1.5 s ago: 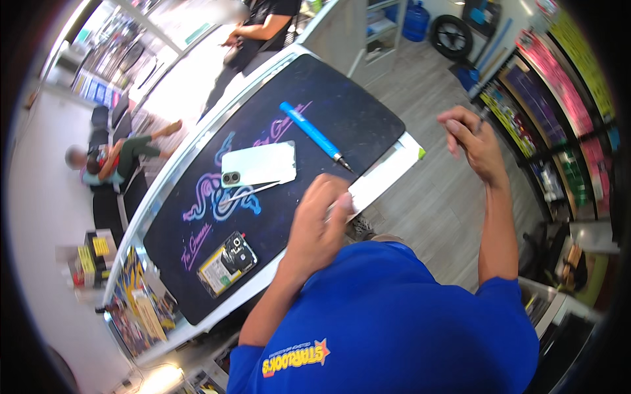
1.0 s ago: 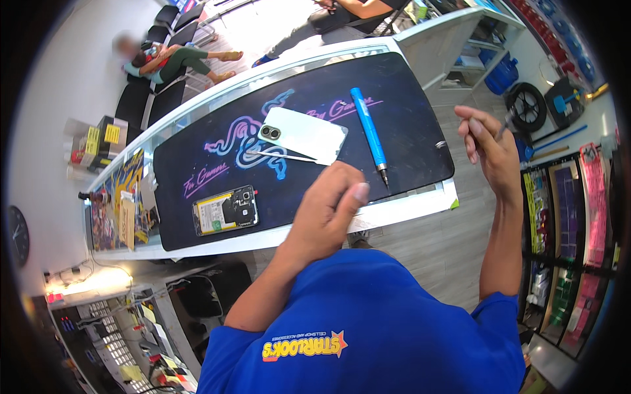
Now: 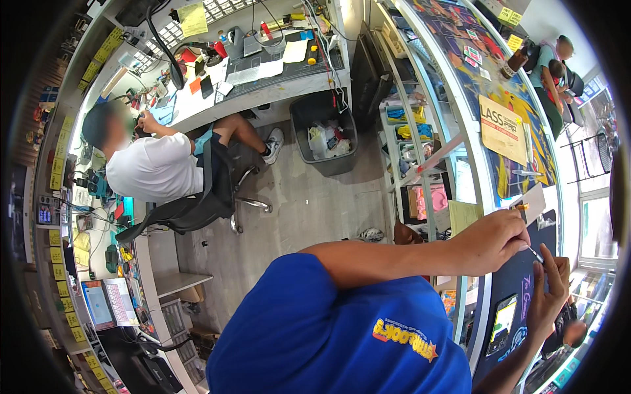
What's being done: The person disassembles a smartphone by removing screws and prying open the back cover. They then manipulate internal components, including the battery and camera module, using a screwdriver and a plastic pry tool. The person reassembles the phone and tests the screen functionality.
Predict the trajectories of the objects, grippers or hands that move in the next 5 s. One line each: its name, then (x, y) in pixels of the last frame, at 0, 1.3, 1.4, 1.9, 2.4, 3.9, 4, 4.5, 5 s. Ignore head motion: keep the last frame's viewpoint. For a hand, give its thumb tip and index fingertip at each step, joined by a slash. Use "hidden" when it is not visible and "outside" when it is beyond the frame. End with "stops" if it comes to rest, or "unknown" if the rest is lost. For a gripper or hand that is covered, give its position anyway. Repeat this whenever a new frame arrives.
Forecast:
silver precision screwdriver: (537, 256) (519, 344) (518, 344) (519, 344) (528, 351) (520, 351) (519, 348) (519, 352) (520, 357)
left hand: (521, 248)/(520, 244) (509, 328)/(513, 324) (507, 326)/(510, 322) (507, 325)/(509, 323) (508, 331)/(518, 329) (505, 327)/(507, 326) (506, 326)/(509, 326) (503, 327)/(508, 326) (487, 338)/(515, 321)
right hand: (539, 266)/(546, 247) (520, 349)/(522, 345) (519, 350)/(519, 347) (518, 356)/(517, 354) (526, 361)/(524, 360) (520, 366)/(519, 366) (520, 365)/(519, 365) (516, 368)/(516, 366) (518, 349)/(518, 348)

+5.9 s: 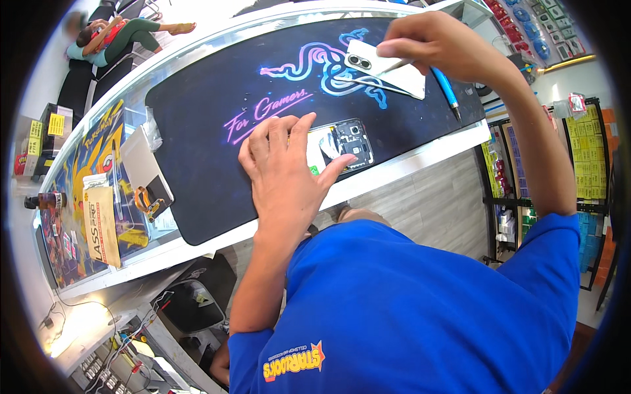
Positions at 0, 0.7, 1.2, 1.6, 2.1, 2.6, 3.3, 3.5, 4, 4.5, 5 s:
silver precision screwdriver: (396, 66) (378, 96) (355, 97) (344, 103) (338, 113) (355, 92) (380, 63) (407, 82) (405, 84) (399, 84) (402, 91)
left hand: (346, 163)/(307, 117) (330, 181)/(305, 124) (338, 181)/(310, 124) (341, 181)/(312, 122) (342, 177)/(311, 123) (341, 171)/(311, 122) (237, 101)/(230, 100) (244, 98)/(235, 98) (242, 89)/(233, 89) (352, 106)/(339, 100) (351, 120)/(347, 106)
right hand: (382, 52)/(396, 57) (387, 98)/(385, 91) (374, 101)/(373, 88) (367, 107)/(370, 94) (364, 109)/(362, 98) (355, 108)/(350, 102) (390, 69)/(382, 54) (412, 85)/(403, 73) (412, 91)/(403, 76) (413, 92)/(405, 74) (419, 99)/(411, 75)

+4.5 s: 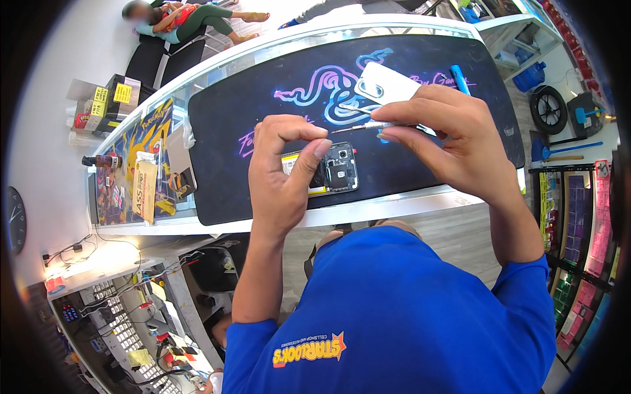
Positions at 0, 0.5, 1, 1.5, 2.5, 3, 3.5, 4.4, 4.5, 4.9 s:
silver precision screwdriver: (373, 125) (351, 141) (338, 153) (335, 140) (328, 147) (335, 126) (341, 132) (334, 140) (331, 147) (333, 148)
left hand: (325, 144)/(315, 137) (310, 161)/(298, 151) (296, 167)/(298, 157) (327, 147)/(324, 139) (335, 151)/(338, 135) (333, 144)/(329, 130) (333, 145)/(329, 139) (336, 144)/(331, 135) (336, 145)/(331, 135) (328, 151)/(335, 137)
right hand: (393, 135)/(379, 115) (380, 148)/(352, 126) (371, 161)/(338, 141) (369, 149)/(368, 131) (354, 143)/(359, 138) (360, 126)/(372, 120) (370, 123)/(375, 118) (373, 142)/(377, 135) (370, 149)/(377, 140) (357, 139)/(368, 139)

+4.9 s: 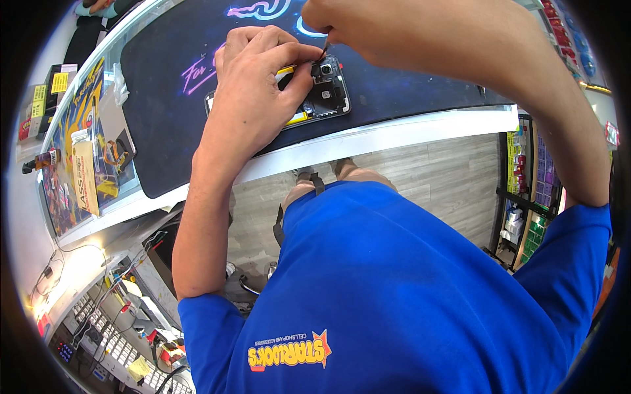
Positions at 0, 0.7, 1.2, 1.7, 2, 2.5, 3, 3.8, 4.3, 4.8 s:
left hand: (301, 71)/(310, 55) (307, 67)/(309, 55) (307, 68)/(309, 49) (305, 69)/(312, 53) (305, 67)/(311, 53) (309, 72)/(314, 56) (313, 66)/(309, 57) (295, 64)/(312, 54) (299, 67)/(311, 56) (297, 83)/(282, 43)
right hand: (366, 31)/(376, 38) (369, 45)/(374, 40) (362, 31)/(366, 28) (370, 20)/(376, 28) (371, 22)/(369, 26) (363, 47)/(371, 41) (358, 42)/(344, 27) (345, 29)/(351, 22) (353, 34)/(364, 29) (342, 46)/(342, 40)

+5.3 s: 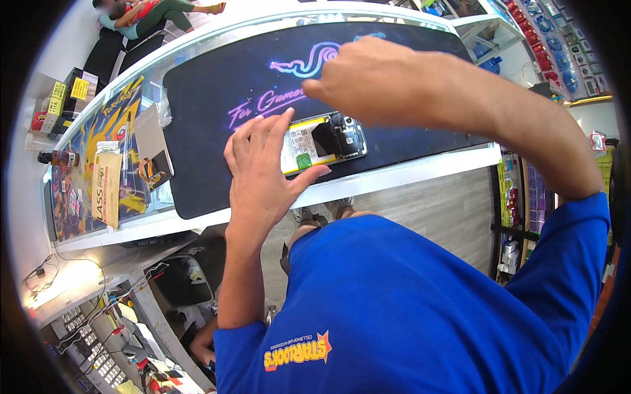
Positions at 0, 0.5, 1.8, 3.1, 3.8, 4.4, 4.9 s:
silver precision screwdriver: hidden hidden (414, 110) (410, 107) (404, 113) (359, 105) (366, 110)
left hand: (319, 170)/(288, 113) (327, 172)/(294, 115) (256, 90)/(249, 90) (350, 91)/(345, 92) (361, 126)/(357, 120) (334, 118)/(340, 110) (338, 120)/(346, 110)
right hand: (350, 101)/(340, 94) (356, 105)/(357, 100) (430, 116)/(430, 111) (416, 116)/(405, 101) (415, 117)/(409, 104) (361, 99)/(359, 87) (370, 100)/(374, 94)

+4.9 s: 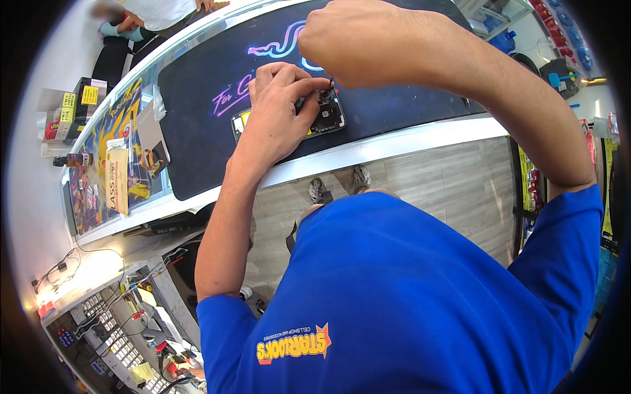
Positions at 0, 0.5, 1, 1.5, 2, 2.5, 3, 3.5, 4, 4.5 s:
silver precision screwdriver: (332, 82) hidden hidden hidden hidden hidden (326, 55) (391, 68) (366, 63) (347, 62)
left hand: (314, 96)/(323, 86) (320, 103)/(322, 87) (325, 139)/(294, 83) (326, 137)/(295, 83) (326, 140)/(297, 85) (326, 141)/(296, 86) (249, 100)/(238, 88) (242, 98)/(235, 101) (294, 78)/(286, 80) (304, 78)/(305, 70)
right hand: (334, 70)/(340, 65) (332, 78)/(335, 71) (345, 76)/(335, 69) (335, 79)/(341, 64) (344, 76)/(344, 69) (344, 80)/(336, 73) (330, 57)/(340, 44) (391, 72)/(400, 72) (362, 74)/(357, 63) (357, 73)/(345, 57)

